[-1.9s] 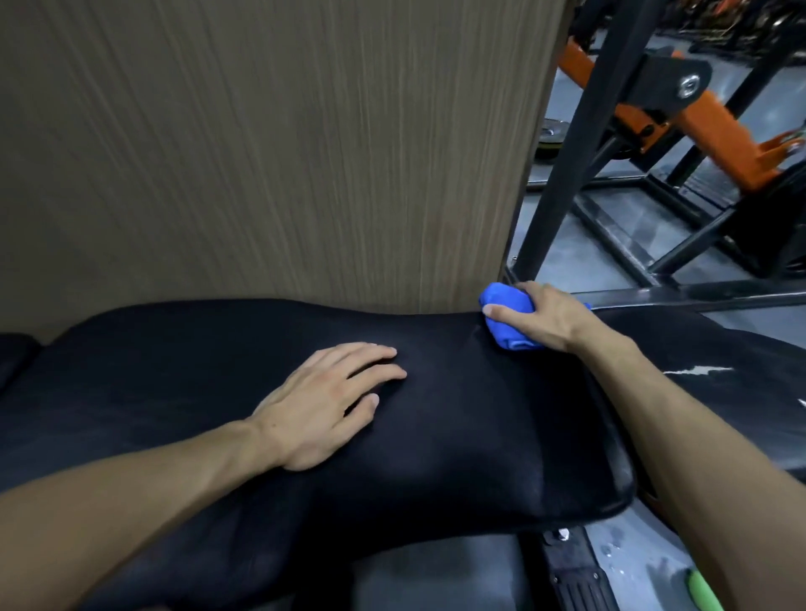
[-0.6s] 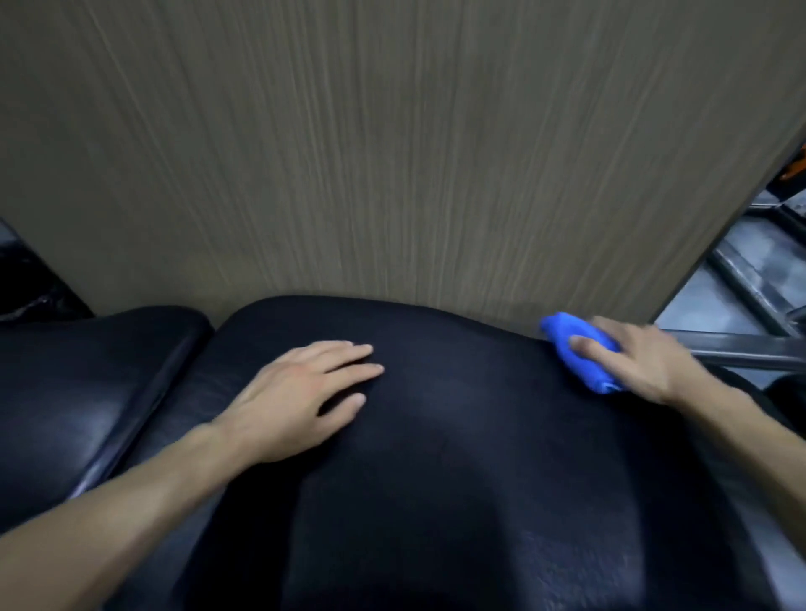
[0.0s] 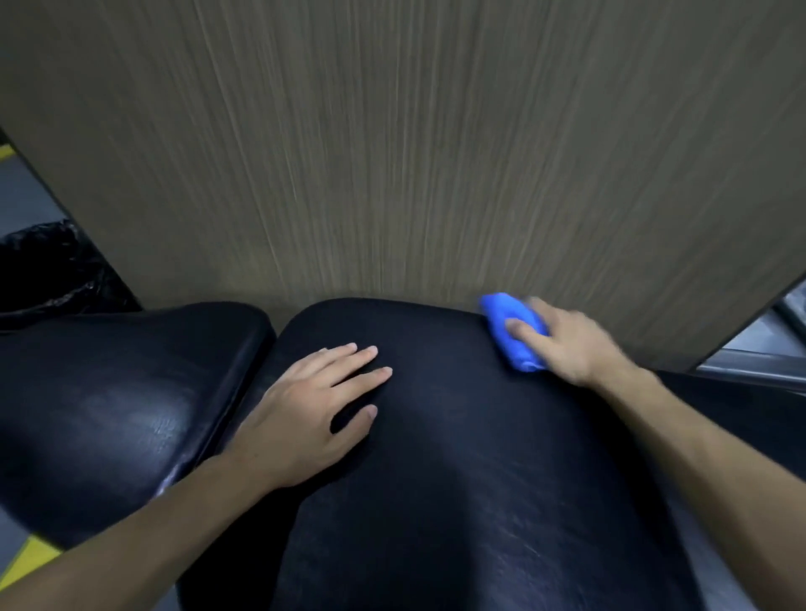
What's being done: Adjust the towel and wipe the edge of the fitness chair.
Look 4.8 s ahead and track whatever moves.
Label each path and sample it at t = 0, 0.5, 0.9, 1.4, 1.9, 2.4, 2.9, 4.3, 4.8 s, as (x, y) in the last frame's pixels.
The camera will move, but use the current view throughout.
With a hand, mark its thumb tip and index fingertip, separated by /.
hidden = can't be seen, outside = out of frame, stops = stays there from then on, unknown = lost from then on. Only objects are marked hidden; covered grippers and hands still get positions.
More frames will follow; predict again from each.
blue towel: (514, 331) (390, 306) (519, 326) (288, 312) (227, 352) (187, 481) (242, 315) outside outside
left hand: (370, 407)/(382, 371) (368, 409)/(382, 375) (344, 408)/(370, 381) (146, 314)/(166, 314) (68, 341)/(92, 339) outside outside/(25, 344) outside outside
right hand: (511, 326)/(529, 336) (378, 301)/(407, 304) (509, 315)/(526, 331) (273, 303)/(302, 311) (204, 352)/(233, 374) (128, 551)/(156, 464) (236, 301)/(256, 317) outside outside

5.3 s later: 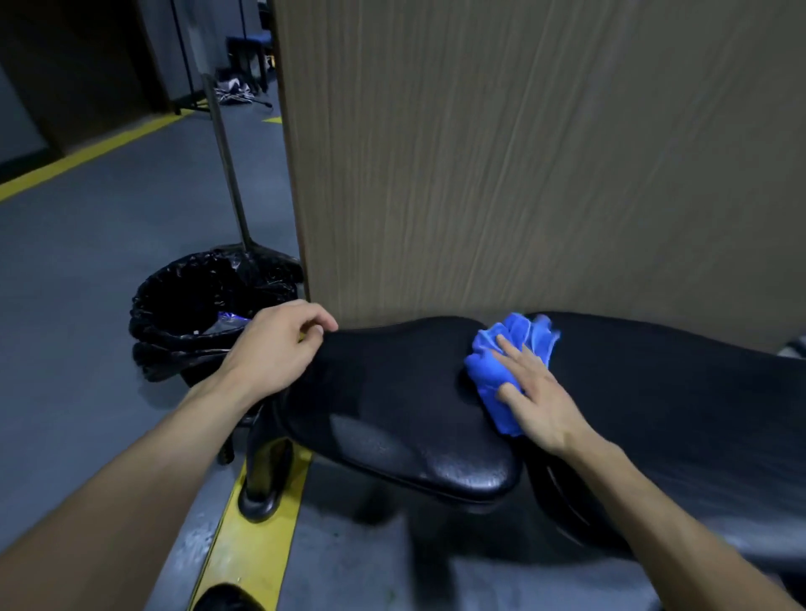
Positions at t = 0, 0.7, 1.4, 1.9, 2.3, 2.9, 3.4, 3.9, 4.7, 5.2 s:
blue towel: (509, 369) (345, 350) (702, 428) (740, 386) (515, 334) (728, 383) (775, 467) outside (792, 452) outside
left hand: (316, 327)/(334, 332) (298, 308)/(326, 306) (489, 341)/(513, 349) (498, 333)/(525, 342) (452, 322)/(480, 323) (551, 385)/(571, 375) (684, 471)/(665, 437) outside (768, 347)/(802, 348) outside
right hand: (503, 385)/(483, 350) (310, 402)/(310, 357) (659, 475)/(643, 433) (720, 373)/(734, 356) (495, 356)/(496, 323) (741, 397)/(695, 356) outside/(730, 447) outside outside/(754, 440) outside

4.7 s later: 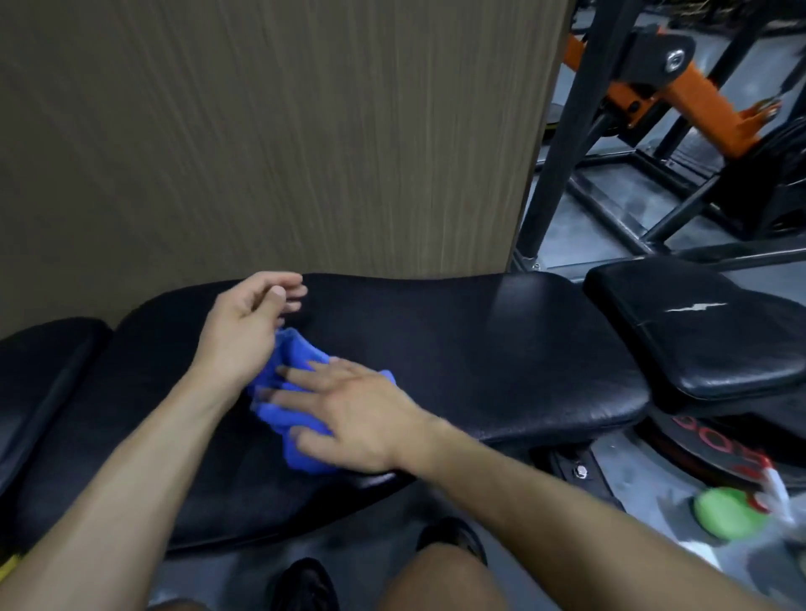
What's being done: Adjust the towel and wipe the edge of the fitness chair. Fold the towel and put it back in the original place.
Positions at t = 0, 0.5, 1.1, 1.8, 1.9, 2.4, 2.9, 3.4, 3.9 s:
blue towel: (302, 401) (476, 343) (660, 273) (470, 324) (440, 370) (442, 372) (441, 390) (437, 381) (444, 380)
left hand: (278, 287)/(304, 280) (389, 287)/(415, 288) (440, 279)/(462, 281) (423, 306)/(448, 308) (394, 312)/(419, 309) (443, 386)/(397, 402) (451, 421)/(429, 396) (470, 371)/(449, 347) (423, 396)/(437, 336)
right hand: (292, 435)/(269, 396) (458, 388)/(456, 343) (642, 251)/(659, 262) (417, 374)/(427, 331) (402, 371)/(399, 328) (469, 408)/(500, 396) (498, 447)/(517, 429) (496, 460)/(481, 450) (490, 403)/(485, 396)

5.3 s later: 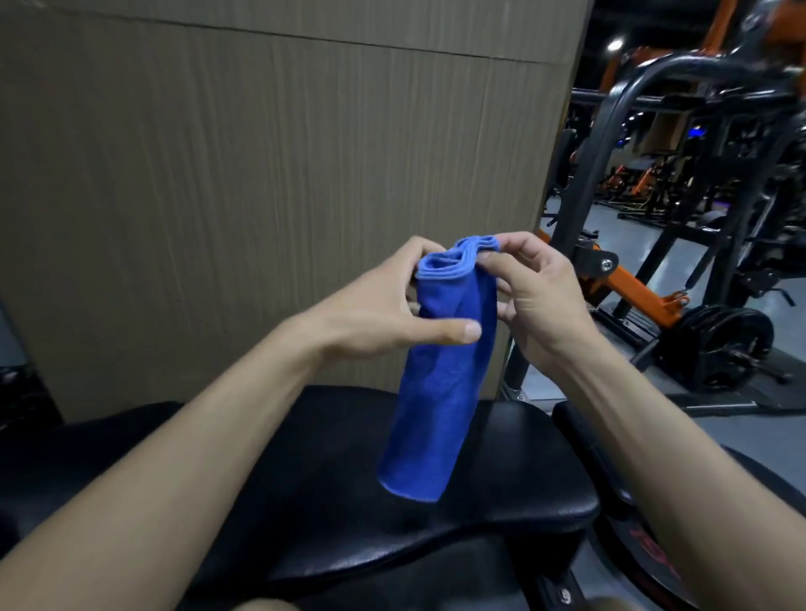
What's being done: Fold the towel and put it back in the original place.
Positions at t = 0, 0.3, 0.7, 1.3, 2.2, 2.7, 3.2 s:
blue towel: (443, 365) (439, 343) (422, 327) (403, 484) (428, 450) (629, 486) outside
left hand: (470, 314)/(456, 281) (437, 287)/(412, 267) (427, 290)/(426, 259) (387, 551)/(391, 535) (414, 454)/(426, 438) (614, 418)/(603, 421) (667, 549)/(679, 557)
right hand: (476, 261)/(483, 252) (467, 254)/(474, 253) (455, 262)/(459, 257) (436, 542)/(418, 526) (441, 472)/(430, 446) (653, 484)/(638, 482) outside

